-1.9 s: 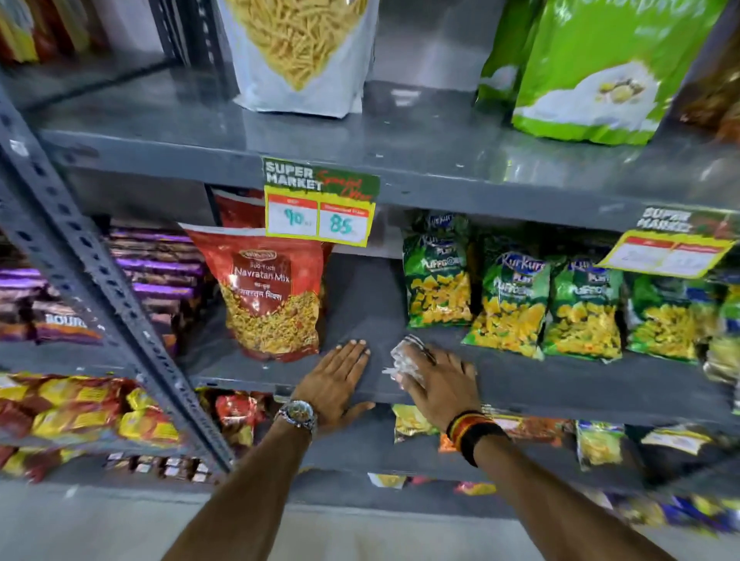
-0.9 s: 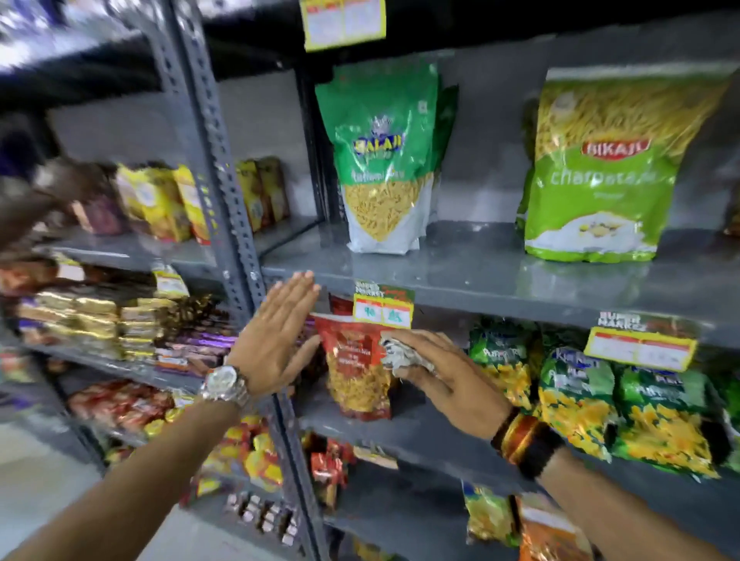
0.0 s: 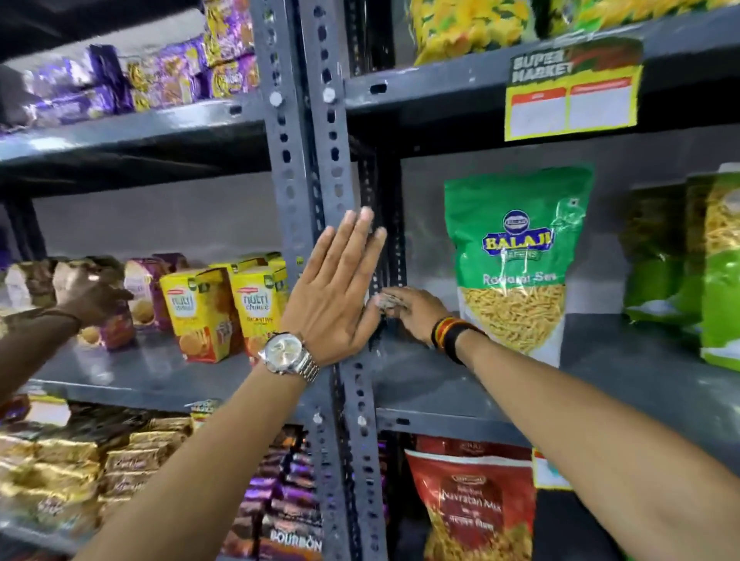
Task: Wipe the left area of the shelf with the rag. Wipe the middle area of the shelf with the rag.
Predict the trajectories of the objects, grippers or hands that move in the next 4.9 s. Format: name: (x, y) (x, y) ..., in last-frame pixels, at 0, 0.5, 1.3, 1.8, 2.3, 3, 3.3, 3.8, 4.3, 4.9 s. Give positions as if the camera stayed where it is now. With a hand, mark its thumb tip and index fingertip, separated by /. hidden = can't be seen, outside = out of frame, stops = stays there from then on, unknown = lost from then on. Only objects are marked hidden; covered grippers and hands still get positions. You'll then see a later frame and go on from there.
white checked rag: (390, 303) (394, 318) (392, 373) (407, 378) (439, 352) (507, 378) (645, 425) (614, 381) (649, 389) (629, 307)
left hand: (379, 289)/(374, 226) (377, 287)/(363, 221) (377, 285)/(367, 222) (396, 317)/(376, 257) (388, 316)/(375, 257) (385, 320)/(376, 258) (454, 388)/(440, 323) (513, 434)/(473, 375) (511, 435)/(475, 381) (595, 431)/(563, 386)
right hand: (389, 311)/(383, 294) (386, 321)/(385, 319) (392, 382)/(374, 367) (412, 391)/(394, 372) (444, 361)/(424, 345) (510, 385)/(488, 368) (636, 425)/(592, 397) (616, 392)/(589, 371) (651, 404)/(624, 386) (631, 313)/(613, 295)

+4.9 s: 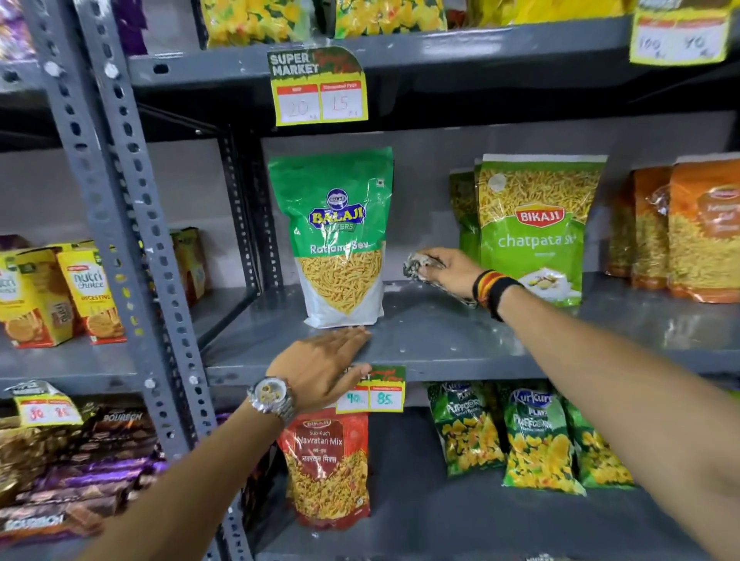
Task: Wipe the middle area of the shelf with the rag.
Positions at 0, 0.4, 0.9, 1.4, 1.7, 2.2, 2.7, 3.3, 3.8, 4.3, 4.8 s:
white checked rag: (423, 268) (403, 269) (404, 296) (424, 292) (412, 319) (444, 335) (447, 345) (514, 308) (559, 319) (613, 307) (606, 299)
left hand: (368, 362)/(366, 333) (366, 364)/(358, 337) (367, 362)/(358, 336) (367, 363)/(360, 338) (367, 363)/(360, 338) (368, 366)/(359, 342) (371, 364)/(362, 340) (488, 362)/(455, 319) (488, 363)/(459, 320) (500, 365)/(463, 321) (584, 359)/(522, 319)
right hand: (422, 273)/(414, 260) (404, 273)/(397, 269) (403, 305)/(392, 293) (420, 296)/(414, 288) (413, 332)/(401, 316) (449, 343)/(433, 326) (447, 349)/(427, 331) (520, 317)/(500, 299) (559, 327)/(533, 313) (612, 316)/(586, 297) (615, 305)/(592, 292)

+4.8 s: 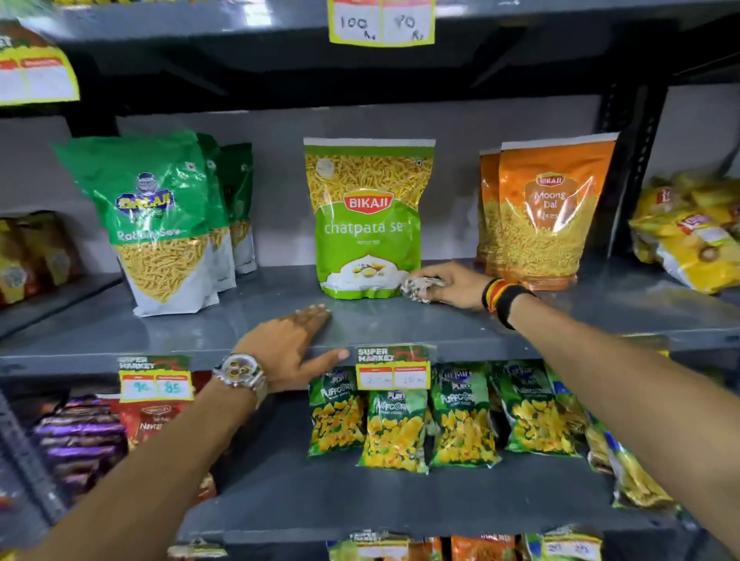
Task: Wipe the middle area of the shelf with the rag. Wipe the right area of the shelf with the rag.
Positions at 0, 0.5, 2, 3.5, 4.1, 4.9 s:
white checked rag: (421, 288) (439, 282) (444, 249) (464, 294) (443, 324) (530, 286)
left hand: (347, 350)/(330, 308) (345, 350)/(328, 309) (401, 348)/(391, 306) (401, 352)/(390, 308) (402, 354)/(389, 311) (504, 344)/(463, 303)
right hand: (425, 294)/(412, 281) (433, 286)/(414, 269) (446, 256)/(441, 242) (461, 302)/(448, 289) (446, 330)/(430, 318) (536, 287)/(516, 276)

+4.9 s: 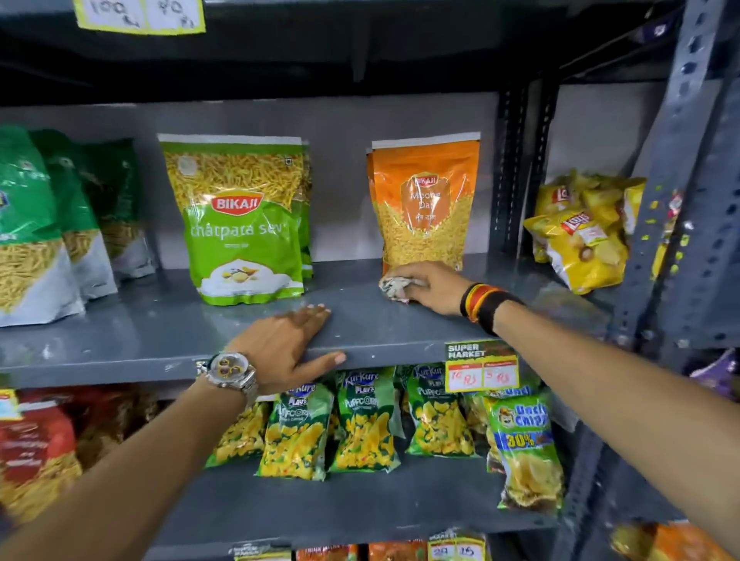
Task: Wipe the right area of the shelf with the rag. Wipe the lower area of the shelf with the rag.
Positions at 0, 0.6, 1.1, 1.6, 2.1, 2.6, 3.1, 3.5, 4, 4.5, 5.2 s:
white checked rag: (400, 288) (428, 288) (500, 274) (491, 236) (477, 258) (494, 286) (474, 296) (473, 295) (427, 328) (470, 284) (444, 283)
left hand: (343, 352)/(328, 307) (341, 352)/(327, 307) (369, 354)/(353, 303) (406, 343)/(395, 299) (405, 345)/(396, 300) (398, 348)/(392, 297) (358, 355)/(355, 305) stops
right hand: (404, 290)/(388, 278) (423, 290)/(410, 276) (490, 272)/(482, 253) (487, 238)/(480, 232) (470, 260)/(464, 252) (487, 282)/(477, 267) (459, 298)/(460, 291) (465, 306)/(458, 293) (444, 333)/(422, 315) (468, 290)/(457, 279) (442, 288)/(434, 275)

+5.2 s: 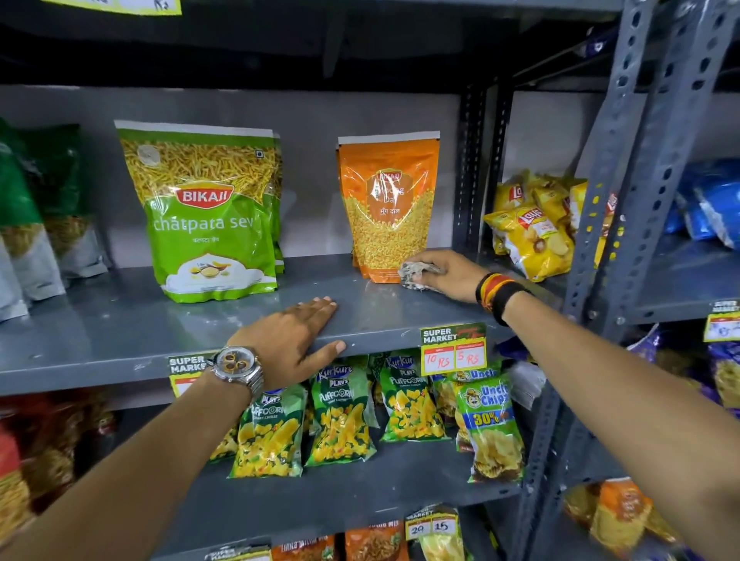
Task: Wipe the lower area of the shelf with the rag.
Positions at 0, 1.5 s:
white checked rag: (416, 274) (363, 495)
left hand: (341, 342)/(336, 297) (299, 557)/(278, 519)
right hand: (415, 278)/(407, 267) (327, 544)/(343, 475)

